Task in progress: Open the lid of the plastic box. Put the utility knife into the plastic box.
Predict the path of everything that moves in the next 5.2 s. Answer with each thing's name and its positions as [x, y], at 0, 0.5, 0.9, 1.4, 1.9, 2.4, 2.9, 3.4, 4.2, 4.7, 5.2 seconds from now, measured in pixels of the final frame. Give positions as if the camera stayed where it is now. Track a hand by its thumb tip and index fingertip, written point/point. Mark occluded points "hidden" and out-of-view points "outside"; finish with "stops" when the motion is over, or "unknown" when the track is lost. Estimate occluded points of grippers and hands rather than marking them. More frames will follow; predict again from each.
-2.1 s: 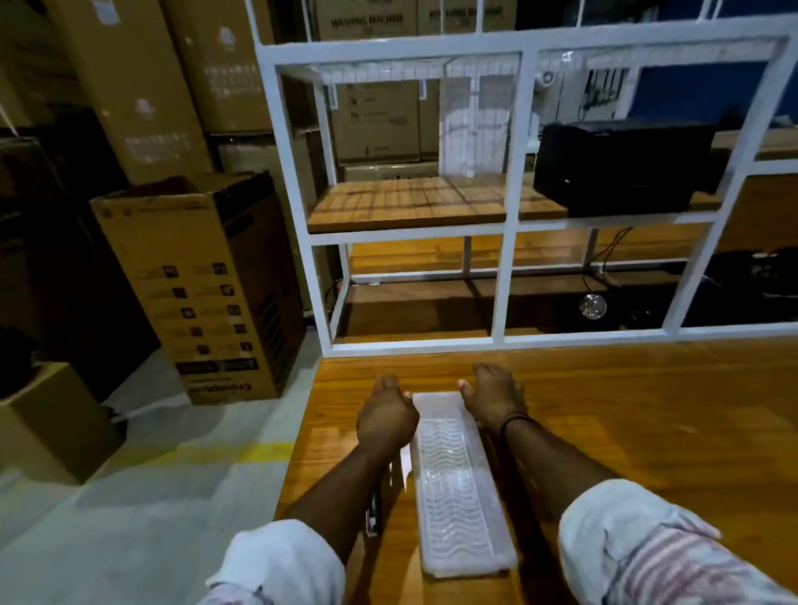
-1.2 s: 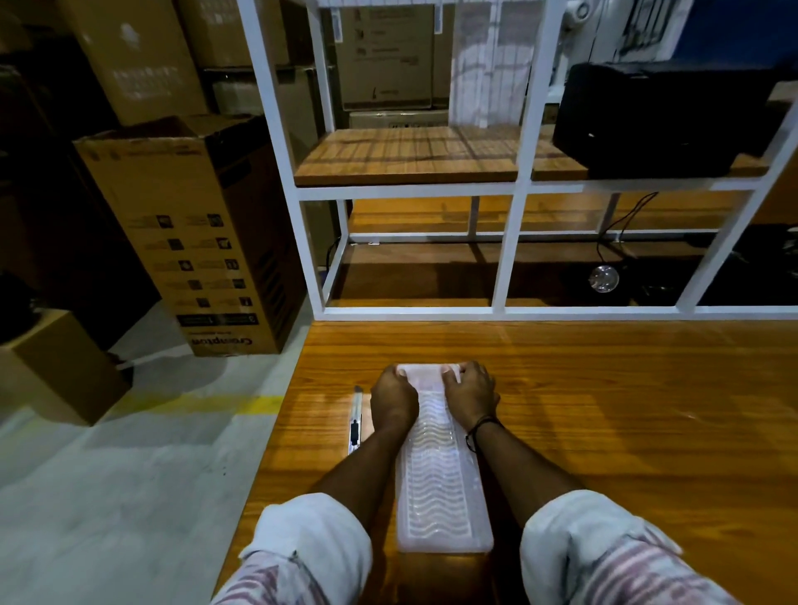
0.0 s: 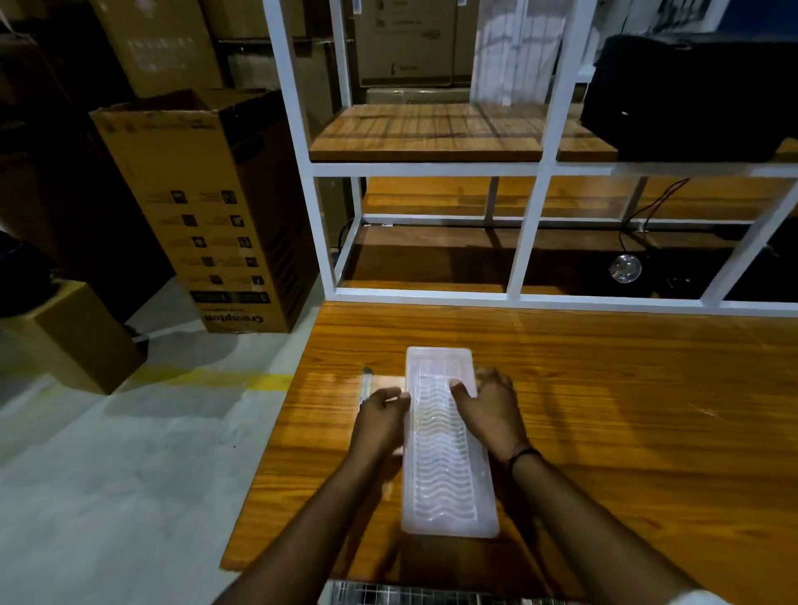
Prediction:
translucent plastic box lid: [445, 437] [447, 439] [446, 435] [442, 431] [445, 431] [443, 424] [507, 427] [515, 448] [506, 455] stops
silver and black utility knife: [362, 405] [362, 405] [362, 405] [362, 405] [362, 405] [362, 405] [362, 405] [362, 405] [362, 405] [358, 428] [358, 426]
left hand: [409, 400]/[406, 399] [422, 487]/[416, 466] [450, 540]/[421, 450] [446, 532]/[418, 449] [433, 519]/[426, 458] [435, 521]/[427, 456] [437, 533]/[428, 459] [433, 542]/[430, 458] [383, 434]/[352, 432] [371, 405]/[345, 406] [370, 408]/[352, 414]
right hand: [455, 384]/[472, 380] [478, 469]/[496, 497] [474, 466]/[493, 484] [457, 474]/[482, 442] [404, 538]/[442, 470] [413, 499]/[439, 428] [534, 447]/[528, 422] [541, 488]/[543, 461] [501, 471]/[499, 449] [502, 474]/[500, 451] [494, 465]/[491, 445]

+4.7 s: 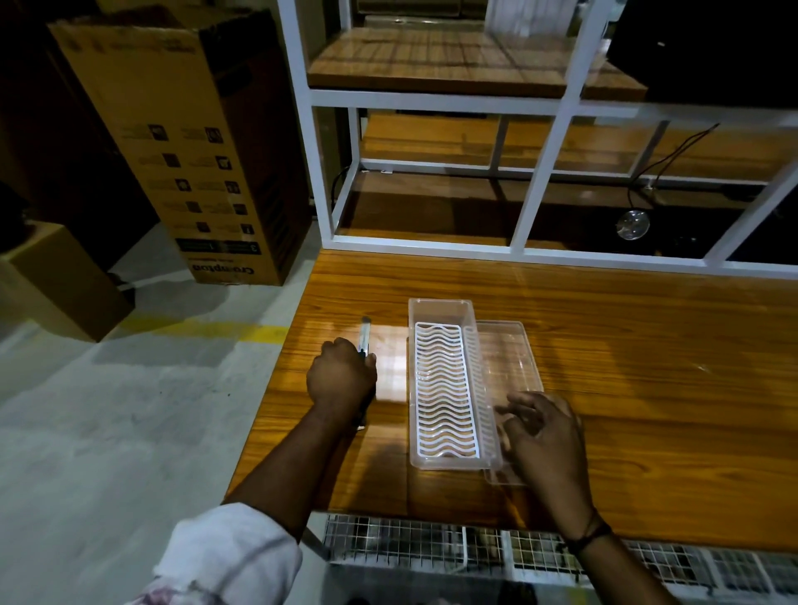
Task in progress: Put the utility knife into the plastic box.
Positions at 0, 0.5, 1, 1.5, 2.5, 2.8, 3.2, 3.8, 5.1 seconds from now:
silver and black utility knife: [364, 372] [365, 370] [370, 351] [453, 351] [453, 346] [447, 349] [443, 353] [449, 353] [450, 352]
left hand: [373, 353]/[345, 354] [371, 356]/[352, 362] [374, 328]/[370, 340] [461, 329]/[466, 327] [445, 365]/[467, 357] [440, 363]/[459, 355] [438, 362]/[458, 350] [444, 357]/[465, 343] [445, 350]/[469, 335]
right hand: [502, 420]/[503, 398] [496, 412]/[494, 392] [495, 404]/[489, 384] [469, 327]/[448, 328] [464, 319]/[452, 327] [459, 325]/[448, 329] [453, 337]/[443, 320] [458, 345]/[453, 312] [456, 364]/[453, 307]

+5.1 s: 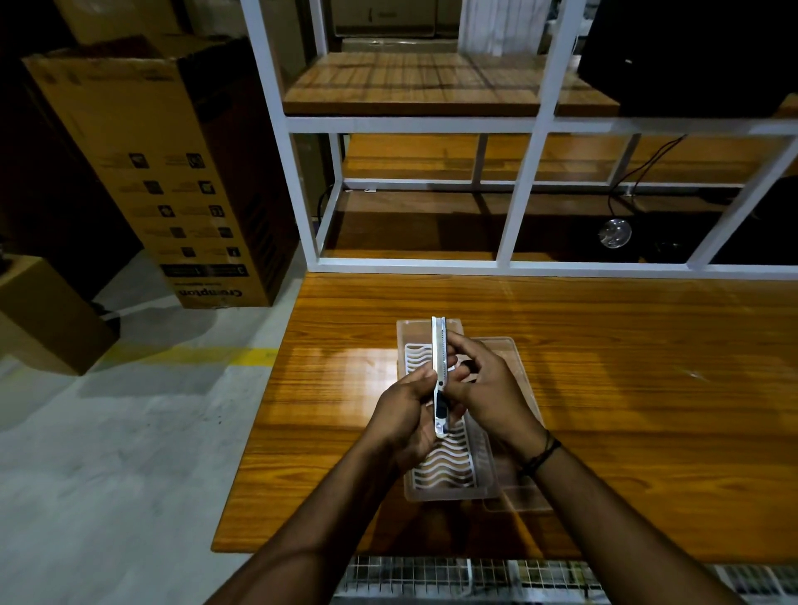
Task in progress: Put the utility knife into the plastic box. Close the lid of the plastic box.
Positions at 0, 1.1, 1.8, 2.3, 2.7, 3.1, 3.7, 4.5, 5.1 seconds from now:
translucent plastic box lid: [504, 422] [504, 422] [504, 422] [504, 422] [504, 422] [504, 422] [511, 423] [489, 391] [445, 409]
silver and black utility knife: [440, 377] [440, 378] [438, 395] [431, 402] [432, 406] stops
left hand: [435, 375]/[458, 358] [429, 380]/[438, 364] [417, 387]/[415, 361] [411, 394]/[397, 373] [412, 395]/[399, 375] [412, 395]/[401, 376] [412, 394]/[401, 377] [410, 398]/[402, 379] [383, 399]/[400, 384]
right hand: [447, 388]/[440, 331] [449, 399]/[447, 371] [434, 399]/[437, 366] [432, 398]/[429, 390] [435, 396]/[432, 385] [435, 394]/[429, 384] [499, 418]/[537, 407] [473, 353]/[473, 351] [393, 394]/[409, 373]

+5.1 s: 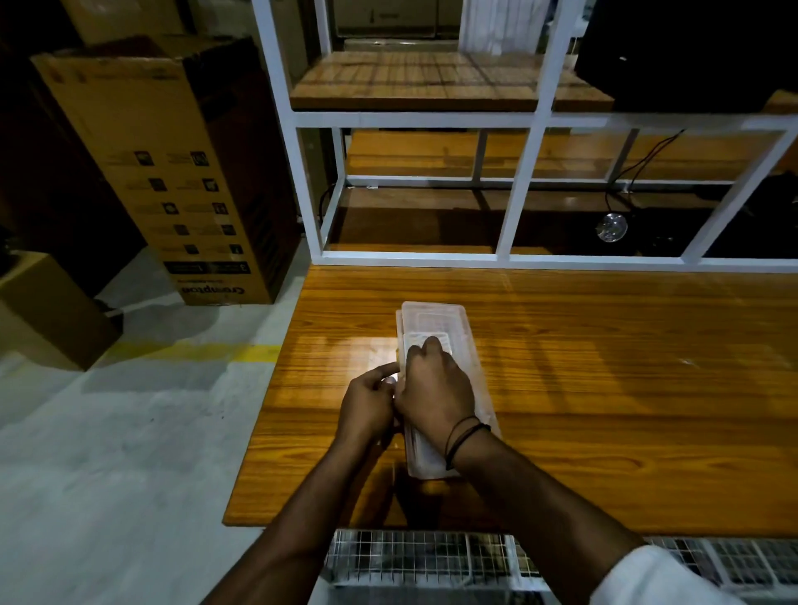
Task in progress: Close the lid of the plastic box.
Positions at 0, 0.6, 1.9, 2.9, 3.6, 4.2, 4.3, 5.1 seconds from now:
left hand: [387, 382]/[403, 368] [400, 376]/[400, 359] [407, 396]/[405, 406] [397, 385]/[395, 402] [392, 306]/[393, 325] [398, 307]/[404, 323] [399, 307]/[403, 323] [404, 394]/[407, 412]
right hand: [396, 377]/[412, 357] [450, 365]/[466, 341] [467, 382]/[477, 379] [485, 398]/[482, 402] [449, 307]/[450, 322] [450, 310]/[445, 316] [450, 309]/[448, 319] [478, 406]/[473, 412]

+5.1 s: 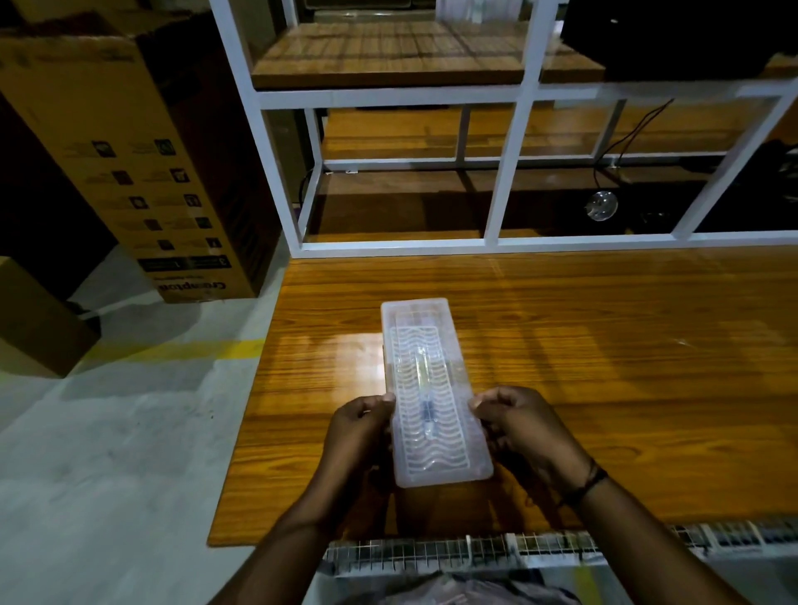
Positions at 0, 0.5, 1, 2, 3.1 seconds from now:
clear plastic box with white wavy insert: [429, 392] [425, 395] [426, 396] [422, 401] [418, 406]
translucent plastic box lid: [429, 388] [427, 390] [427, 392] [424, 396] [419, 404]
left hand: [395, 396]/[398, 414] [390, 396]/[393, 426] [389, 401]/[391, 429] [386, 444]/[388, 444] [405, 420]/[399, 373]
right hand: [473, 404]/[467, 410] [469, 406]/[461, 417] [469, 413]/[462, 414] [466, 429]/[456, 387] [425, 418]/[427, 374]

